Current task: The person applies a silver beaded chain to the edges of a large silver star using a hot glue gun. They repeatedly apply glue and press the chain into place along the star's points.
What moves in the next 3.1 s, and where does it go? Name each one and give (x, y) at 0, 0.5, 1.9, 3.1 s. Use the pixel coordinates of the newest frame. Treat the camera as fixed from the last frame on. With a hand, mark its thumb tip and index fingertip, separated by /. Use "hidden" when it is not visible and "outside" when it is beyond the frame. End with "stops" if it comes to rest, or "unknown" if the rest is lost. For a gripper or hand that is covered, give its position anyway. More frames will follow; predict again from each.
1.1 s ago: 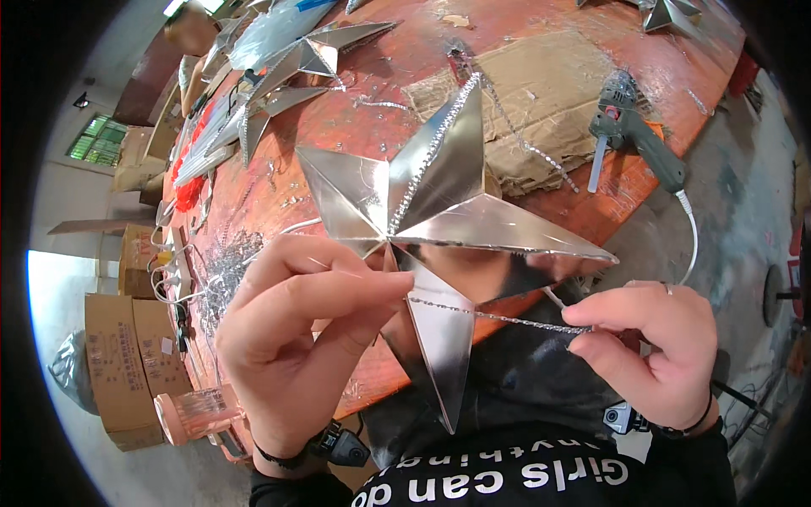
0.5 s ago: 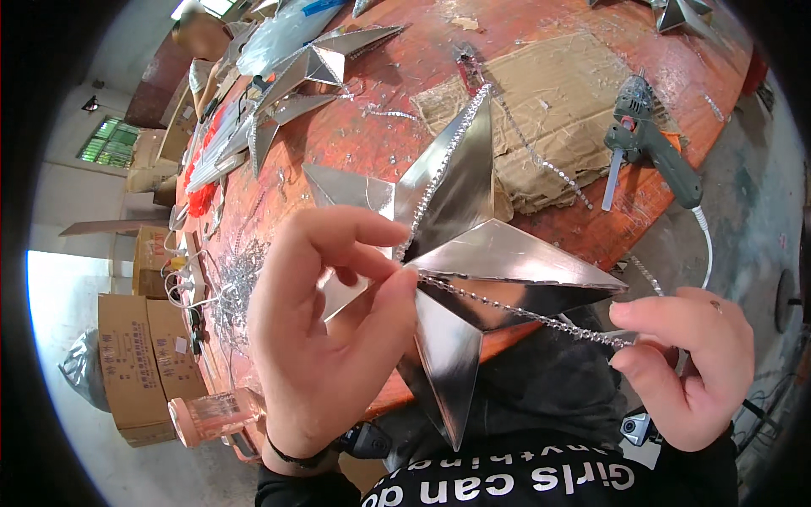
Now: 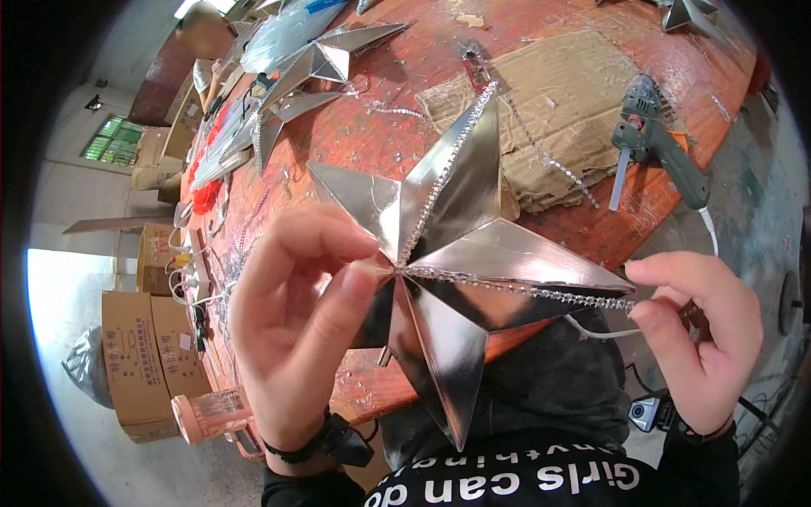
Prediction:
left hand: (381, 277)/(360, 239) (432, 324)/(412, 266) (423, 321)/(404, 268) (427, 318)/(412, 266)
right hand: (640, 308)/(643, 269) (647, 288)/(649, 250) (677, 262)/(659, 233) (555, 342)/(556, 266)

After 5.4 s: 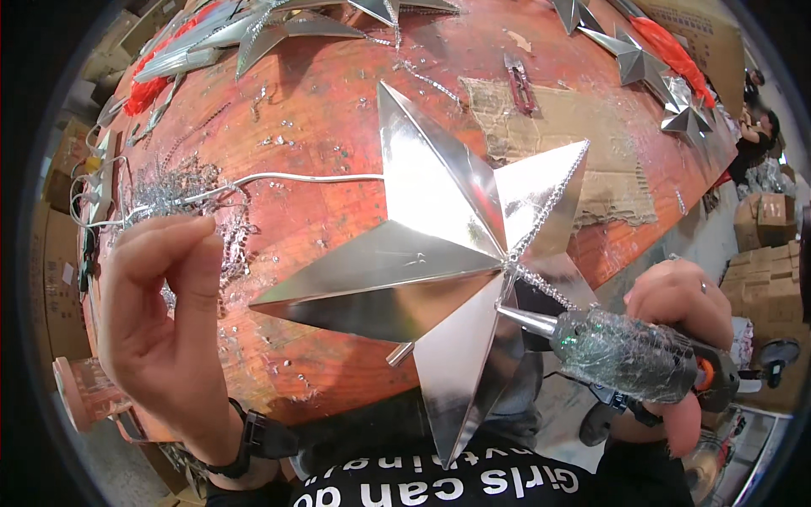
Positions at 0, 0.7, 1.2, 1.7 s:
dark green hot glue gun: (640, 360) (617, 404) (597, 458) (581, 466)
left hand: (207, 246)/(194, 234) (208, 253)/(180, 243) (218, 253)/(194, 250) (204, 243)/(175, 193)
right hand: (663, 461)/(650, 322) (614, 446)/(640, 358) (602, 447)/(619, 404) (597, 461)/(615, 415)

